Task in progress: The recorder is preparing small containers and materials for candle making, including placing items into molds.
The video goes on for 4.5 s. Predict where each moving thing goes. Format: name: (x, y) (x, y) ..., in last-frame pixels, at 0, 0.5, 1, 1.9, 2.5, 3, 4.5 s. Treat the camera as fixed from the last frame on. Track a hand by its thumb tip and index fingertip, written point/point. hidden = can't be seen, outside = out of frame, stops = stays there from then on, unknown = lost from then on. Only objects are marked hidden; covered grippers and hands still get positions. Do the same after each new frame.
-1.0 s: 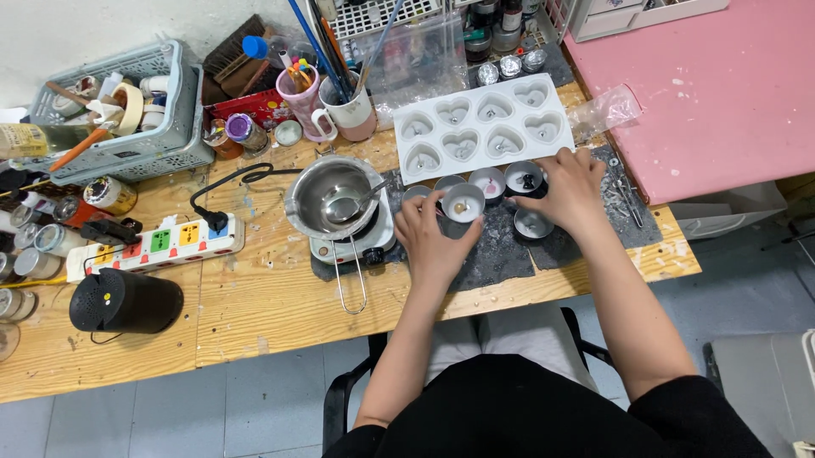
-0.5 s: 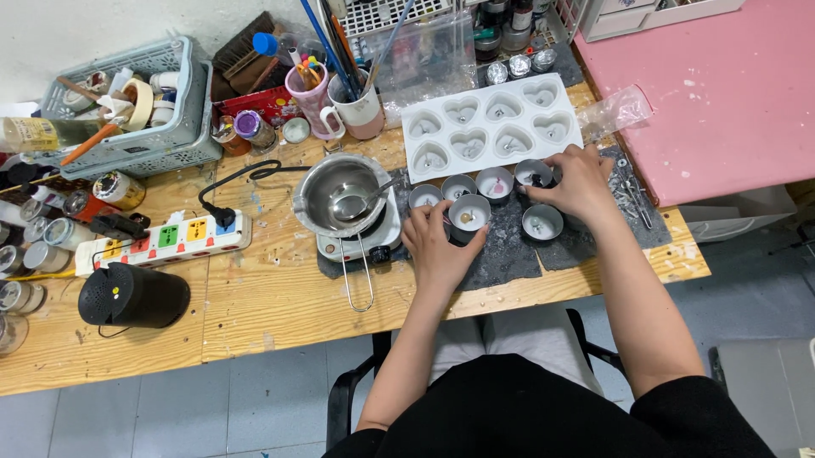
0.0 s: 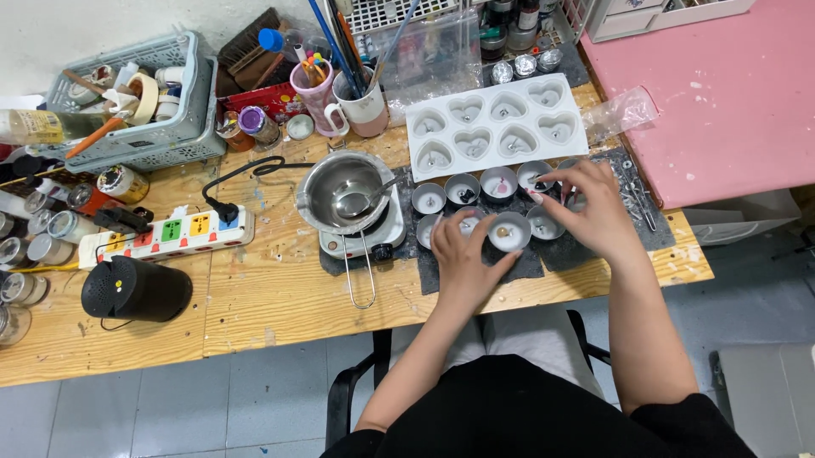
small metal candle tin with gold pieces: (508, 233) (504, 223) stops
small metal candle tin with pink pieces: (499, 184) (499, 184) (499, 184) (499, 184) (499, 184) (495, 183) (595, 250)
small metal candle tin with plain wick: (469, 224) (469, 224) (469, 224) (469, 224) (469, 224) (469, 224) (493, 176)
left hand: (516, 257)/(492, 218) (508, 246)/(486, 208) (514, 235)/(495, 202) (510, 249)/(500, 216) (492, 259)/(478, 222) (493, 260)/(472, 223) (502, 198)/(491, 151)
right hand: (539, 206)/(543, 184) (547, 212)/(551, 196) (541, 247)/(560, 201) (543, 237)/(557, 203) (518, 213)/(533, 176) (491, 201)/(510, 172) (591, 271)/(606, 234)

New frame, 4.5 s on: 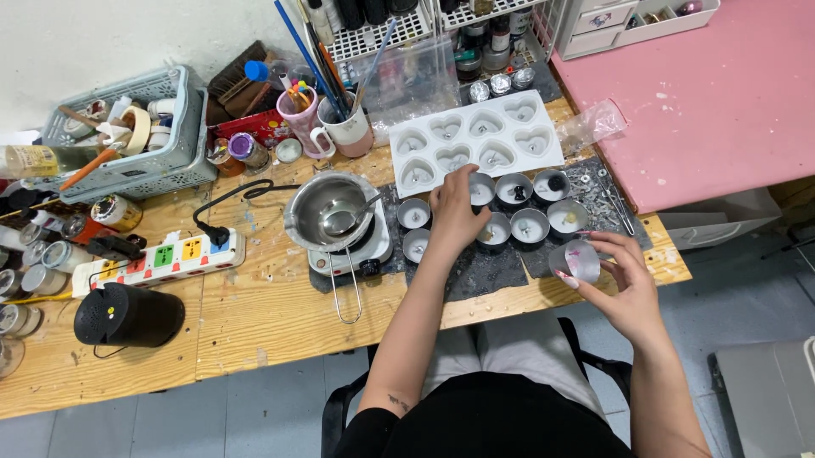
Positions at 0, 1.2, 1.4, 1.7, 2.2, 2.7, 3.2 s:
small metal candle tin with pink pieces: (577, 261) (452, 237) stops
left hand: (488, 212)/(475, 167) (454, 273)/(445, 243) (485, 274)/(485, 240) (524, 272)/(513, 228) (491, 286)/(484, 250) (457, 286)/(440, 252) (455, 302)/(451, 275)
right hand: (575, 281)/(588, 244) (467, 264)/(471, 211) (510, 266)/(529, 204) (519, 268)/(527, 218) (546, 260)/(561, 213) (544, 259)/(560, 215) (561, 269)/(565, 249)

